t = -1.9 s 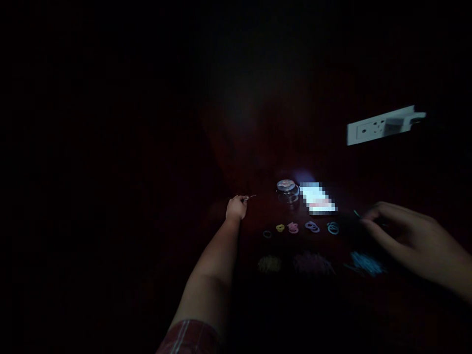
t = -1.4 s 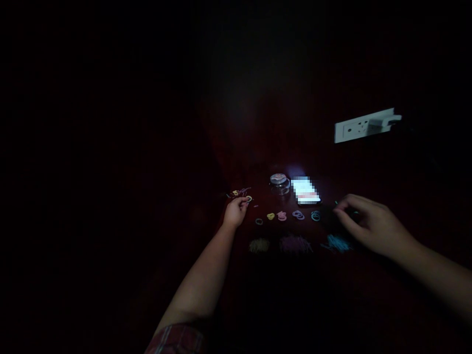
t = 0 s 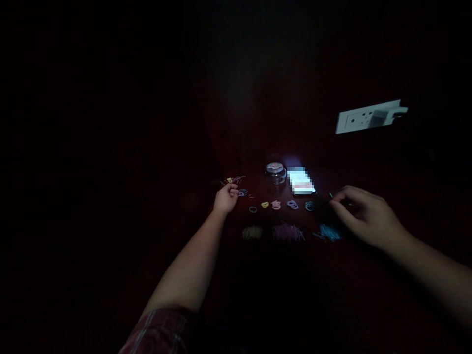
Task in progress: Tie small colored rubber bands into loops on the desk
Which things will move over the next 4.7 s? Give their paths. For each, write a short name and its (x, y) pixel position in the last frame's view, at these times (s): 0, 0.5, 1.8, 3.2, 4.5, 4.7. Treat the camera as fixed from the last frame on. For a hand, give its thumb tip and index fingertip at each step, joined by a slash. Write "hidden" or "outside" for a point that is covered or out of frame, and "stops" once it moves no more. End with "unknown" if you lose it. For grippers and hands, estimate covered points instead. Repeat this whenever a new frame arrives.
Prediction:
lavender rubber band: hidden hidden (236, 187) (314, 215) (309, 214) (306, 216)
left hand: (237, 193)/(238, 188) (233, 192)/(235, 186) (233, 184)/(234, 186) (309, 218)/(310, 214) (303, 217)/(303, 216) (303, 218)/(302, 216)
right hand: (332, 204)/(335, 206) (332, 204)/(333, 207) (332, 204)/(334, 208) (314, 222)/(308, 216) (318, 218)/(315, 218) (315, 222)/(311, 215)

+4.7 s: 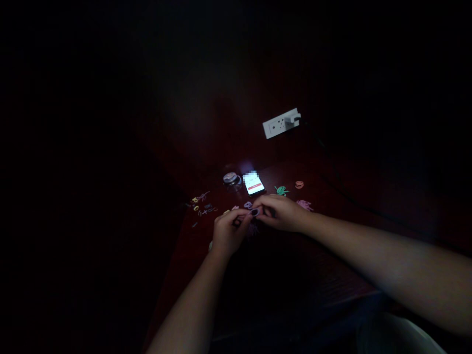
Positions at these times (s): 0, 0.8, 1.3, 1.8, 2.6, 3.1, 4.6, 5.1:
lavender rubber band: (252, 213) (250, 212) (254, 212) (256, 216) (246, 207) (247, 202) hidden hidden
left hand: (250, 217)/(251, 215) (241, 211)/(242, 211) (250, 217)/(250, 214) (254, 219)/(254, 217) (241, 207)/(242, 206) (246, 203)/(245, 204) (204, 215)/(202, 208) (206, 205)/(208, 206)
right hand: (258, 217)/(255, 212) (257, 212)/(258, 215) (257, 211)/(259, 215) (257, 216)/(259, 220) (262, 207)/(262, 210) (269, 193)/(267, 196) unknown

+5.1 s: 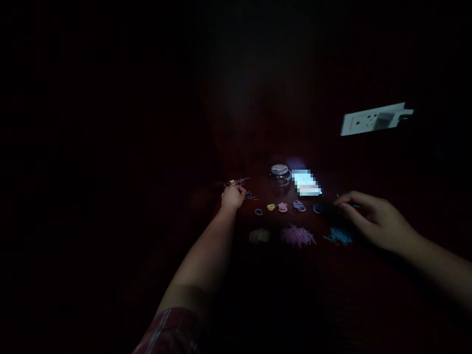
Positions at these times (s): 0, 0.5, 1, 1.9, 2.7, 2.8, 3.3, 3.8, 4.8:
blue rubber band: hidden hidden hidden hidden (242, 200) (242, 199) (315, 217) (321, 222) (324, 229)
left hand: (244, 191)/(245, 193) (244, 189)/(245, 191) (248, 195)/(249, 195) (243, 189)/(245, 190) (240, 204)/(241, 203) (240, 201)/(241, 200) (305, 216)/(309, 213) (318, 226)/(315, 218) (320, 231)/(316, 231)
right hand: (339, 207)/(336, 208) (339, 205)/(335, 208) (341, 204)/(335, 207) (339, 204)/(333, 207) (340, 205)/(334, 207) (339, 206)/(334, 208) (323, 229)/(322, 225) (326, 226)/(323, 230) (330, 229)/(325, 233)

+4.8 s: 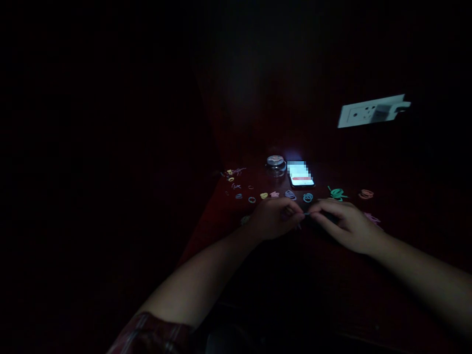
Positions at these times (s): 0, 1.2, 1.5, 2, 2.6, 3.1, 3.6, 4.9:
blue rubber band: (307, 214) (306, 213) (306, 216) (305, 215) (320, 209) (320, 217) hidden hidden
purple rubber band: (299, 224) (301, 225) (301, 226) (300, 224) (293, 220) (290, 219) hidden hidden
left hand: (303, 216)/(300, 216) (304, 218)/(302, 217) (302, 220)/(300, 219) (297, 219)/(296, 218) (290, 217)/(289, 218) (288, 216)/(287, 217) (221, 194)/(225, 190) (305, 213)/(306, 209)
right hand: (312, 214)/(308, 218) (312, 216)/(305, 209) (311, 215)/(310, 218) (312, 215)/(311, 219) (326, 204)/(323, 207) (324, 213)/(318, 217) (325, 208)/(314, 209) (307, 213)/(307, 220)

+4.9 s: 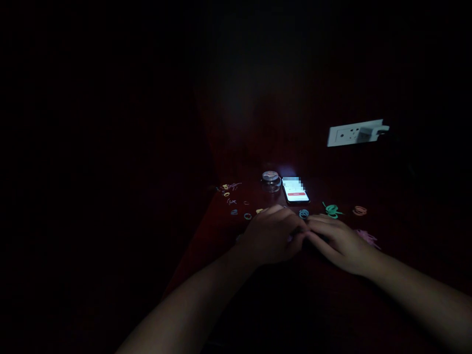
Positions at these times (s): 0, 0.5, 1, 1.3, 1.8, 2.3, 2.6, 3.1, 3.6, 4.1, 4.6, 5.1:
blue rubber band: (306, 233) (302, 231) (301, 231) (301, 231) (301, 230) (301, 228) (301, 229) (306, 223) (319, 229) hidden hidden hidden
left hand: (303, 233)/(303, 229) (299, 231)/(298, 230) (296, 233)/(296, 232) (294, 233)/(294, 233) (292, 229)/(291, 232) (293, 229)/(292, 231) (294, 230)/(293, 231) (294, 230)/(293, 231) (294, 229)/(291, 232) (292, 229)/(290, 232) (289, 227)/(288, 229) (225, 207)/(228, 206)
right hand: (305, 234)/(305, 241) (307, 234)/(303, 235) (307, 232)/(306, 235) (307, 230)/(307, 234) (308, 228)/(310, 233) (308, 232)/(308, 233) (309, 231)/(308, 233) (312, 227)/(312, 231) (323, 227)/(330, 232) (333, 240)/(334, 242) (331, 239)/(333, 241) (327, 234)/(332, 237)

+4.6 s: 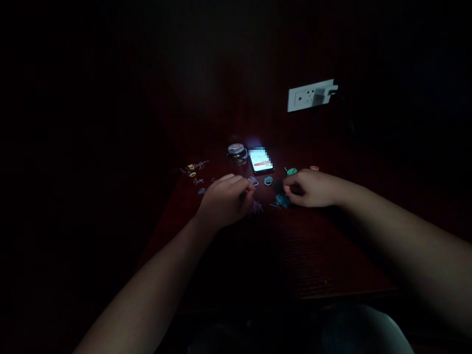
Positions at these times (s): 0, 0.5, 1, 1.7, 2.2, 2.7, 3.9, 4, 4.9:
left hand: (252, 192)/(252, 195) (189, 186)/(193, 185) (198, 193)/(198, 193) (198, 189)/(200, 190) (197, 189)/(200, 188) (199, 193)/(200, 193) (196, 183)/(197, 183) stops
right hand: (291, 197)/(292, 198) (288, 193)/(292, 195) (284, 190)/(287, 193) (281, 190)/(285, 194) (281, 191)/(285, 194) stops

